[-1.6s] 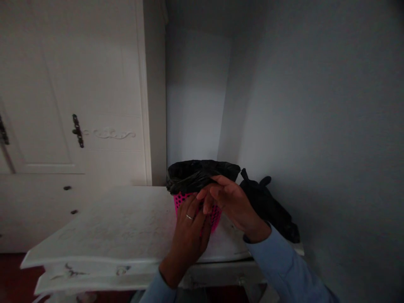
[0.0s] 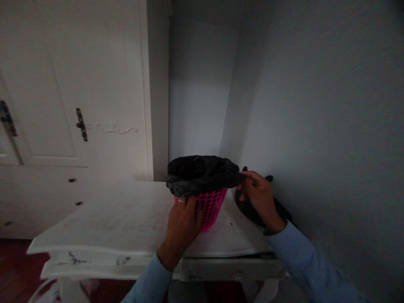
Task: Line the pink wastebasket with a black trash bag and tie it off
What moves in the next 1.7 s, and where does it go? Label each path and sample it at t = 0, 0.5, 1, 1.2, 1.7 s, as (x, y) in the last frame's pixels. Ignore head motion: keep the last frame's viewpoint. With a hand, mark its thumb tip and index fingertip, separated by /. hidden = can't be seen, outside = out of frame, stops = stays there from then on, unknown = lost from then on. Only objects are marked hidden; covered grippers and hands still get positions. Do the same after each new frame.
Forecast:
empty black trash bag: (203, 174) (200, 170) (198, 170) (199, 169) (198, 167)
pink wastebasket: (204, 206) (206, 202) (201, 203) (197, 205) (196, 204)
left hand: (195, 205)/(198, 202) (201, 201)/(201, 200) (187, 195)/(185, 195) (176, 194)/(173, 193) (218, 193)/(213, 179)
right hand: (241, 178)/(237, 176) (222, 143)/(214, 142) (213, 152)/(209, 149) (220, 158)/(221, 148) (230, 188)/(233, 183)

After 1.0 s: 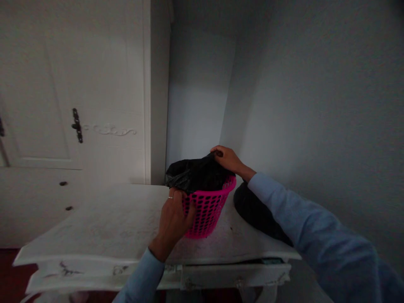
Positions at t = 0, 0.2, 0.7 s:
left hand: (190, 199)/(187, 200) (178, 199)/(176, 198) (221, 198)/(216, 184)
right hand: (215, 156)/(210, 153) (222, 163)/(223, 153) (231, 192)/(233, 187)

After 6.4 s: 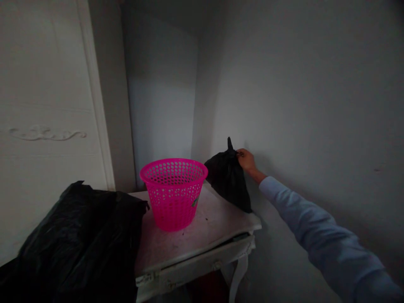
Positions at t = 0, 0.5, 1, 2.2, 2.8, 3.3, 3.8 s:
filled black trash bag: (229, 177) (209, 125) (175, 121) (179, 163) (179, 171) (179, 169) (182, 170)
right hand: (237, 155)/(234, 153) (228, 94)/(228, 93) (202, 88)/(204, 90) (188, 148)/(186, 145) (188, 158)/(186, 154) (205, 157)/(206, 156) (194, 155)/(191, 150)

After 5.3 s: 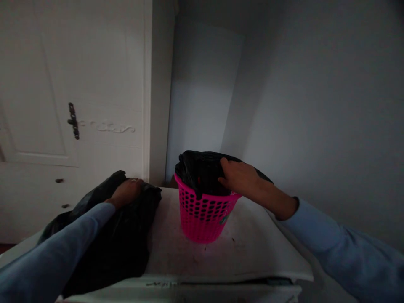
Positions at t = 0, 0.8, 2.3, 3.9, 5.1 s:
filled black trash bag: (206, 175) (215, 176) (208, 180) (210, 195) (208, 205)
left hand: (142, 187)/(144, 186) (209, 175)/(202, 166) (196, 159)/(194, 163) (165, 164)/(169, 167) (189, 261)/(189, 233)
right hand: (221, 177)/(221, 168) (228, 174)/(228, 172) (235, 167)/(234, 168) (247, 194)/(243, 197) (228, 247)/(223, 244)

